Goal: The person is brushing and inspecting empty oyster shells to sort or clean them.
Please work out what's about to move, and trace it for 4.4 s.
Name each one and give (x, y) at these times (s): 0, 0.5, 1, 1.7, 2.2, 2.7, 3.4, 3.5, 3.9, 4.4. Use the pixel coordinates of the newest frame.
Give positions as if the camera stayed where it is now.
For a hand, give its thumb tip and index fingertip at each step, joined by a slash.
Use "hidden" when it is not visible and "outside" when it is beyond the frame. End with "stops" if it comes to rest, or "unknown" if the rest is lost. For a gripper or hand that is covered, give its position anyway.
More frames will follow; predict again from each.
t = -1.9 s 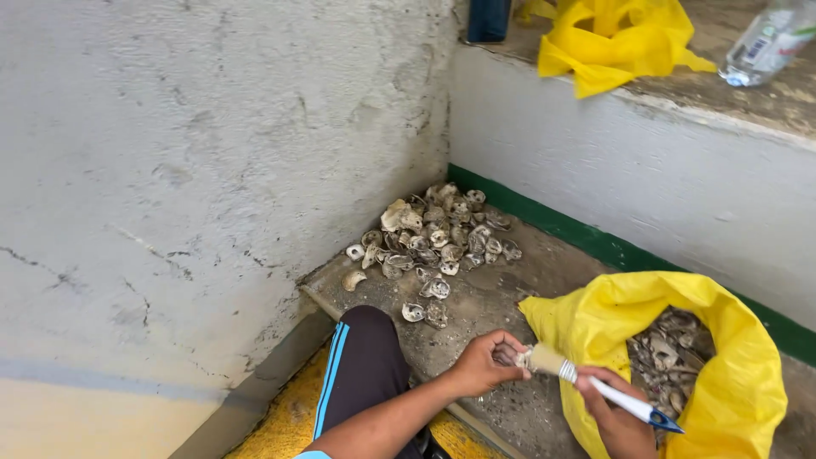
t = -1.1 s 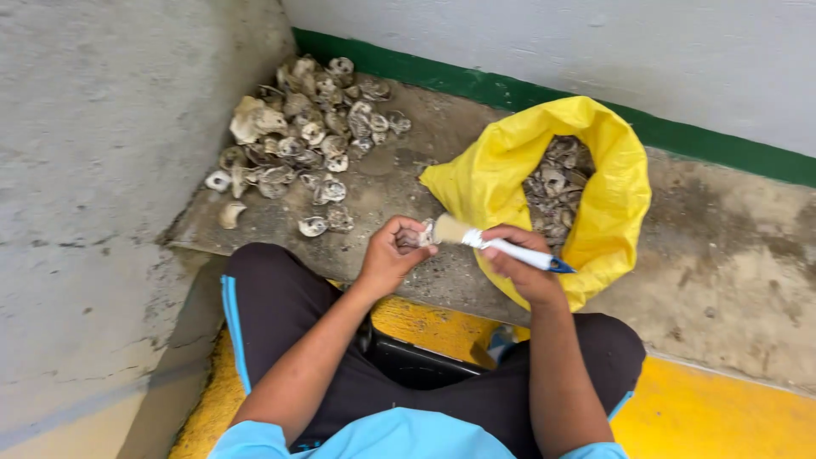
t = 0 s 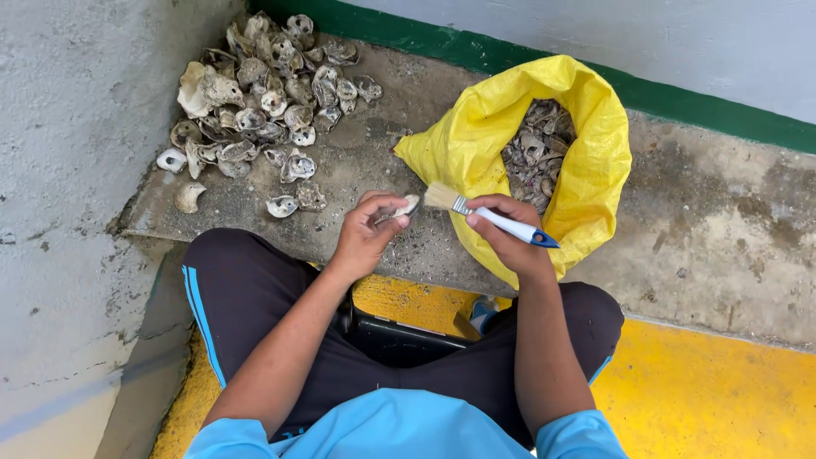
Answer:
paintbrush with white and blue handle: (491, 217) (485, 222) (481, 219) (455, 230) (447, 228) (456, 219) (462, 216) (448, 221) (434, 220) (463, 232)
small white oyster shell: (405, 205) (404, 208) (402, 202) (394, 211) (392, 211) (387, 206) (388, 206) (391, 208) (389, 208) (410, 217)
left hand: (407, 222)/(405, 204) (403, 219)/(398, 191) (401, 212)/(399, 191) (402, 215)/(411, 191) (375, 195)/(400, 187) (364, 189)/(393, 183) (365, 188)/(389, 177) (371, 191)/(400, 182) (370, 193)/(394, 182) (400, 211)/(418, 191)
right hand: (467, 217)/(467, 204) (463, 219)/(462, 208) (456, 218)/(457, 205) (433, 237)/(432, 222) (426, 222)/(427, 206) (432, 224)/(436, 205) (442, 220)/(438, 207) (432, 222)/(428, 209) (413, 222)/(409, 209) (416, 222)/(421, 209)

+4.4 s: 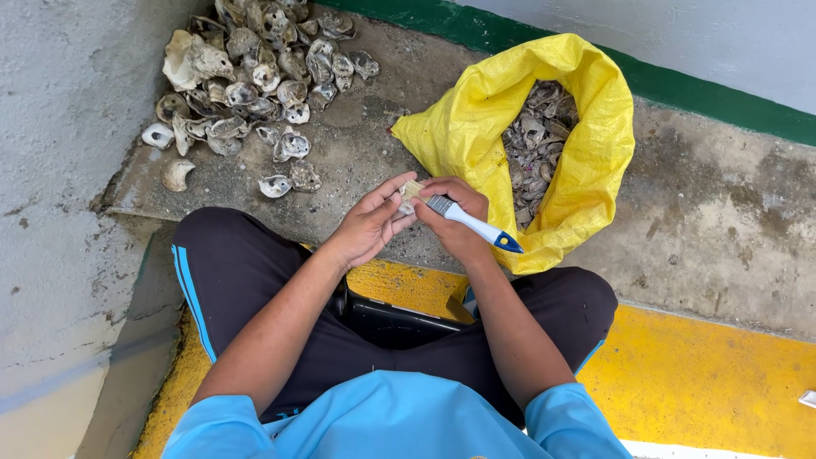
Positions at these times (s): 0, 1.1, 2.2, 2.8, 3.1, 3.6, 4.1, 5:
paintbrush with white and blue handle: (462, 217) (471, 204) (478, 207) (462, 212) (455, 215) (474, 204) (454, 224) (466, 219)
left hand: (397, 194)/(415, 175) (409, 204)/(416, 178) (402, 198)/(419, 182) (405, 203)/(418, 184) (409, 208)/(417, 185) (412, 213)/(421, 186) (411, 207)/(422, 186) (412, 204)/(420, 180)
right hand: (414, 206)/(419, 193) (419, 198)/(430, 195) (428, 198)/(440, 196) (420, 203)/(427, 198) (416, 203)/(423, 199) (419, 207)/(429, 205) (416, 203)/(424, 200) (437, 209)/(436, 195)

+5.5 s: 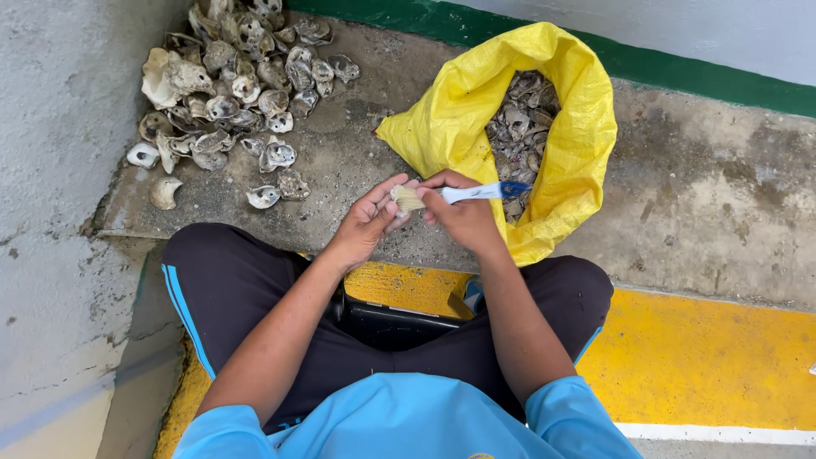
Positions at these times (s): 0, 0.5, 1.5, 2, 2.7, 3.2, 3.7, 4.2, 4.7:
right hand: (426, 192)/(424, 191) (428, 196)/(425, 197) (421, 194)/(417, 190) (418, 205)/(413, 201) (413, 214)/(409, 205) (415, 212)/(410, 203) (413, 208)/(408, 198) (419, 195)/(417, 184) (413, 210)/(411, 202)

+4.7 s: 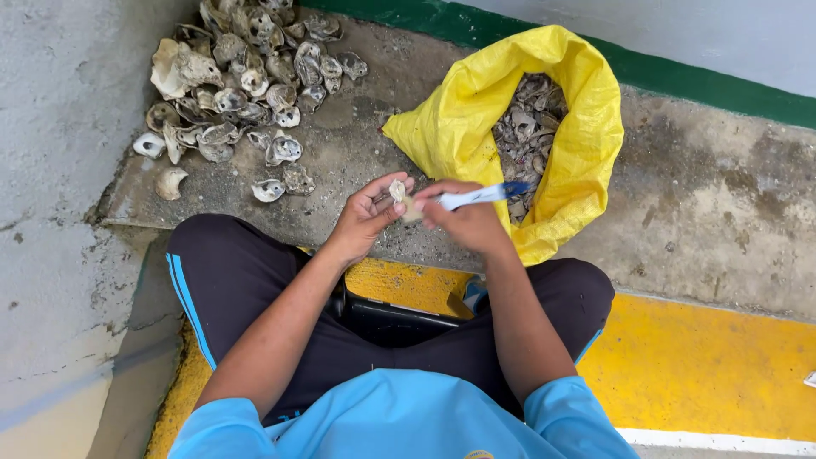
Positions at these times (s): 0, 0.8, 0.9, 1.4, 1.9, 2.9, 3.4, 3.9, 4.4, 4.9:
paintbrush with white and blue handle: (464, 199) (457, 201) (468, 198) (468, 201) (465, 200) (479, 196) (462, 197) (463, 200) (437, 220) (458, 208)
small white oyster shell: (396, 191) (387, 190) (389, 191) (391, 198) (394, 204) (390, 205) (393, 204) (398, 209) (396, 195) (389, 201)
left hand: (404, 209)/(404, 175) (396, 205)/(392, 172) (399, 211)/(395, 175) (403, 215)/(390, 168) (407, 223)/(392, 169) (389, 210)/(393, 181) (384, 205)/(383, 182) (387, 211)/(392, 202) (386, 192)/(393, 168) (384, 185)/(391, 166)
right hand: (416, 211)/(414, 203) (417, 203)/(416, 196) (421, 195)/(422, 186) (425, 199)/(426, 190) (422, 210)/(420, 199) (430, 193)/(432, 183) (422, 199)/(420, 187) (421, 201)/(422, 190) (400, 200)/(405, 186) (417, 201)/(422, 189)

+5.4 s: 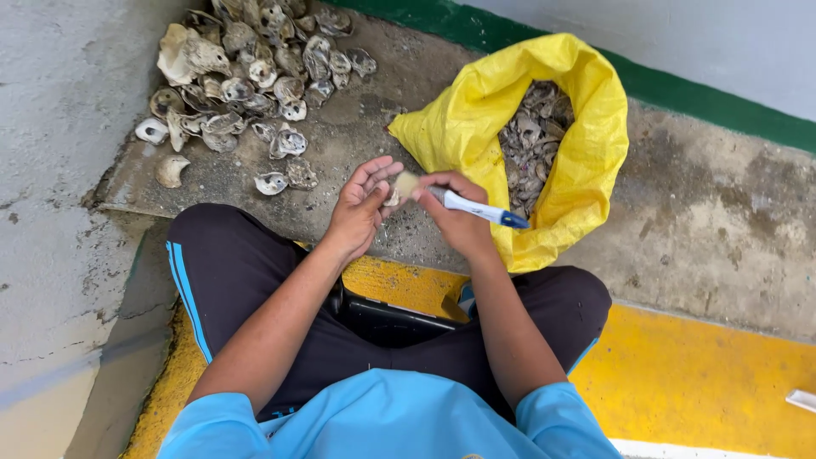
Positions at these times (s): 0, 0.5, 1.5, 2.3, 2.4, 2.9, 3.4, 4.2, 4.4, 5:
paintbrush with white and blue handle: (462, 203) (455, 203) (434, 215) (448, 206) (433, 212) (445, 207) (453, 203) (471, 208) (470, 213) (460, 199)
small white oyster shell: (391, 195) (393, 195) (389, 190) (388, 193) (387, 194) (393, 191) (389, 193) (408, 193) (408, 192) (396, 188)
left hand: (385, 183)/(390, 161) (379, 184)/(384, 163) (373, 180)/(378, 165) (373, 183)/(379, 168) (374, 183)/(380, 169) (377, 186)/(381, 167) (375, 185)/(377, 169) (398, 189)/(392, 174) (397, 190)/(391, 171) (386, 195)/(377, 172)
right hand: (417, 188)/(424, 177) (420, 191)/(424, 182) (395, 212)/(400, 201) (410, 193)/(412, 184) (397, 214)/(397, 203) (408, 200)/(412, 191) (424, 185)/(425, 179) (434, 205)/(438, 192) (431, 208)/(437, 198) (432, 186)/(435, 179)

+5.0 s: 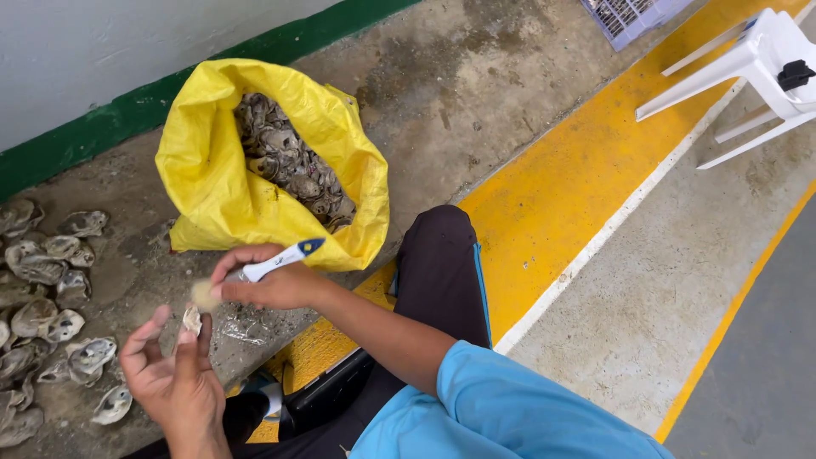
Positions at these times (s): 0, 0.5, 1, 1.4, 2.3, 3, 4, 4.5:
paintbrush with white and blue handle: (258, 270) (245, 276) (212, 311) (229, 297) (432, 108) (440, 108) (307, 301) (289, 289)
small white oyster shell: (192, 319) (191, 324) (166, 340) (169, 347) hidden hidden hidden hidden
left hand: (189, 333)/(156, 328) (177, 337)/(143, 333) (170, 346)/(140, 338) (172, 359)/(156, 350) (108, 243)/(67, 230) (318, 196)/(300, 176) (250, 352)/(225, 308) (245, 346)/(214, 308)
right hand: (218, 289)/(218, 278) (210, 301)/(206, 288) (198, 349)/(174, 339) (201, 315)/(191, 306) (409, 107)/(412, 94) (429, 96)/(423, 91) (290, 336)/(278, 323) (259, 304)/(250, 299)

